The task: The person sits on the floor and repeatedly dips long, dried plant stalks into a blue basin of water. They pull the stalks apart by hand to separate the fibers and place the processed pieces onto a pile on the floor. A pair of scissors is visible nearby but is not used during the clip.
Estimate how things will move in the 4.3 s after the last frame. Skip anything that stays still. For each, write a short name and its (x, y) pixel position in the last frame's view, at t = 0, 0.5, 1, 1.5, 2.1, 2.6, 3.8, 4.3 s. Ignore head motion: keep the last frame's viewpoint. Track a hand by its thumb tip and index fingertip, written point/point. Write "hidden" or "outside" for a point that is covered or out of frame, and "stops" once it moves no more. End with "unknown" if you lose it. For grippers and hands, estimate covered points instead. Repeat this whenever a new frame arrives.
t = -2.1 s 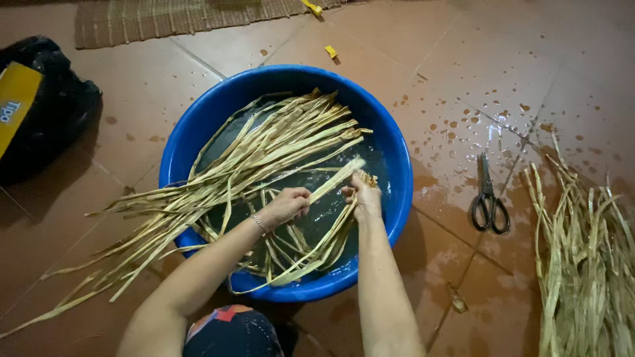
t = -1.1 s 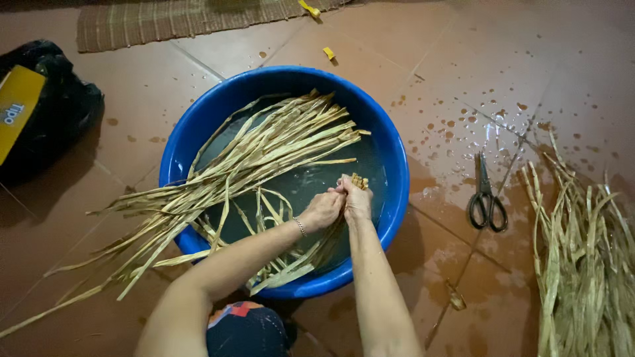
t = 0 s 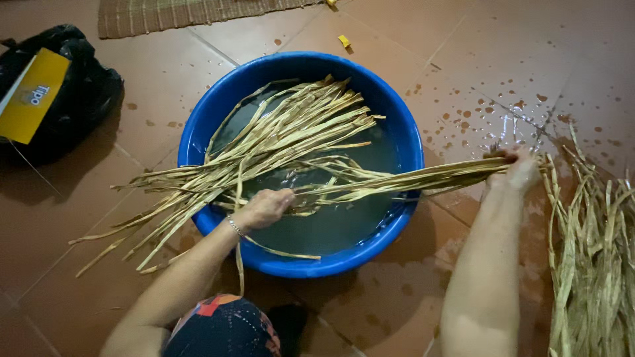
thick bundle of dried stalks: (382, 182) (380, 190) (374, 180) (393, 164) (421, 104) (318, 170) (372, 175) (372, 164)
left hand: (292, 197)/(291, 202) (265, 202)/(265, 201) (370, 215)/(374, 150) (328, 184)/(325, 177) (340, 70)/(339, 71) (286, 178)/(287, 172) (380, 186)/(383, 170) (341, 191)/(346, 185)
right hand: (523, 147)/(522, 151) (511, 147)/(505, 151) (466, 128)/(462, 125) (615, 109)/(619, 106) (590, 124)/(586, 123) (431, 147)/(429, 146) (412, 120)/(395, 127) (448, 118)/(451, 115)

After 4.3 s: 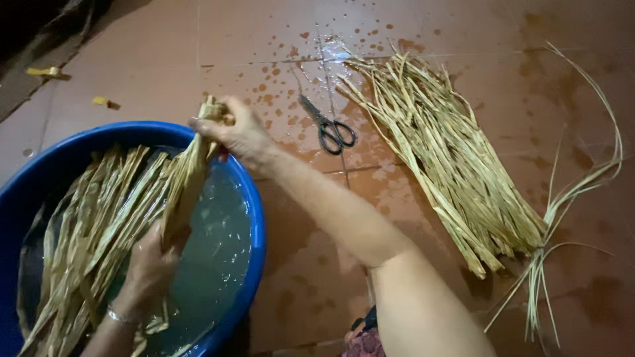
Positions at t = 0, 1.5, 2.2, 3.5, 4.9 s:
thick bundle of dried stalks: (179, 203) (220, 192) (364, 41) (448, 161) hidden
left hand: (180, 244)/(184, 233) (164, 258)/(159, 253) (111, 290)/(109, 293) (152, 266)/(147, 276) (163, 244)/(164, 245)
right hand: (192, 122)/(205, 112) (297, 127)/(291, 122) (452, 52)/(450, 63) (480, 216)/(488, 198) (209, 195)/(208, 199)

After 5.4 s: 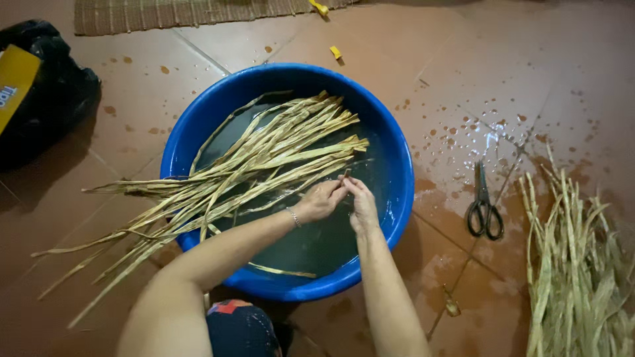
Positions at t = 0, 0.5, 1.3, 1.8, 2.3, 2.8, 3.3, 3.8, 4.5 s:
thin bundle of dried stalks: (278, 201) (307, 199) (303, 220) (292, 243) (295, 242) (292, 238) (292, 213) (335, 207) (318, 205)
left hand: (345, 190)/(343, 189) (358, 191)/(353, 197) (289, 225)/(283, 229) (315, 196)/(315, 190) (328, 198)/(324, 196) (335, 196)/(333, 200) (344, 204)/(342, 206) (335, 215)/(330, 218) (265, 211)/(259, 220)
right hand: (350, 180)/(345, 178) (383, 162)/(375, 162) (432, 164)/(432, 168) (354, 184)/(355, 181) (353, 187)/(357, 183) (341, 179)/(342, 181) (354, 176)/(349, 182) (419, 151)/(416, 155) (468, 171)/(467, 175)

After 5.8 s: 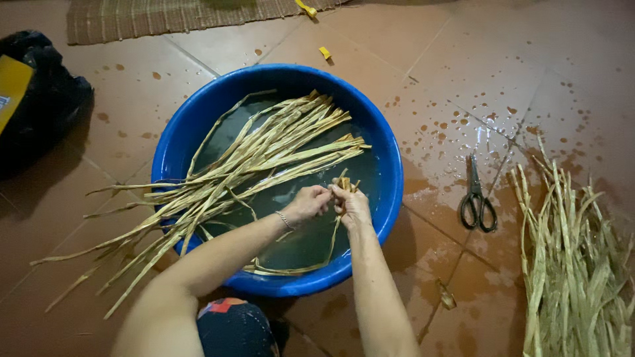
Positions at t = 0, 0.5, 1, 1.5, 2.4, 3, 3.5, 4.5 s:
thin bundle of dried stalks: (319, 265) (307, 242) (328, 226) (318, 213) (317, 266) (314, 263) stops
left hand: (331, 196)/(331, 202) (330, 206)/(331, 215) (328, 208)/(324, 220) (283, 211)/(281, 222) (308, 200)/(314, 187) (313, 185)/(318, 179) (313, 193)/(316, 189) (330, 201)/(327, 207)
right hand: (336, 188)/(337, 181) (364, 171)/(367, 172) (425, 156)/(428, 158) (476, 171)/(476, 173) (348, 184)/(349, 187) (356, 179)/(355, 180) (354, 174)/(355, 174) (356, 172)/(356, 173)

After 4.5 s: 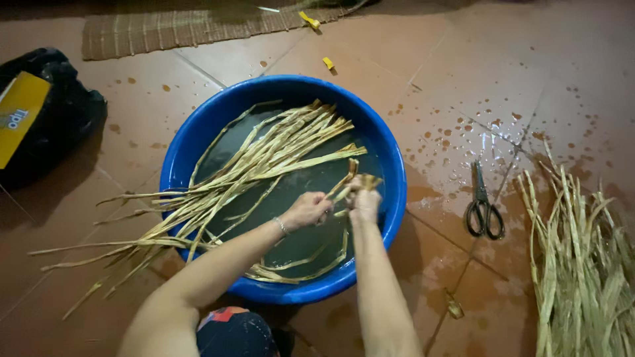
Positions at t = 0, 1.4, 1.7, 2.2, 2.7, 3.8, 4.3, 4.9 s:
thin bundle of dried stalks: (316, 266) (316, 263) (318, 263) (319, 261) (309, 250) (326, 225) (307, 229) (305, 253)
left hand: (331, 206)/(328, 212) (298, 194)/(297, 195) (309, 200)/(308, 188) (330, 192)/(325, 193) (344, 212)/(339, 214) (336, 220)/(330, 221) (269, 233)/(263, 225) (312, 171)/(315, 165)
right hand: (357, 178)/(357, 179) (348, 187)/(349, 192) (341, 195)/(344, 193) (343, 182)/(345, 179) (358, 179)/(356, 184) (422, 166)/(416, 169) (397, 161)/(388, 162) (359, 180)/(352, 188)

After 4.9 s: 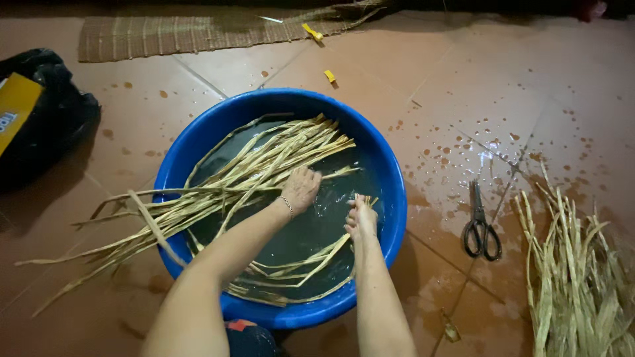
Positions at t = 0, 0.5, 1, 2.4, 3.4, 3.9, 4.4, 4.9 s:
left hand: (312, 187)/(315, 181) (326, 215)/(324, 216) (328, 214)/(326, 216) (327, 211)/(328, 215) (331, 209)/(329, 220) (326, 211)/(327, 213) (327, 209)/(330, 209) (321, 237)/(315, 231)
right hand: (359, 196)/(351, 204) (345, 191)/(347, 192) (334, 198)/(336, 193) (330, 203)/(332, 199) (334, 196)/(338, 195) (343, 191)/(338, 190) (333, 196)/(326, 194) (366, 190)/(365, 193)

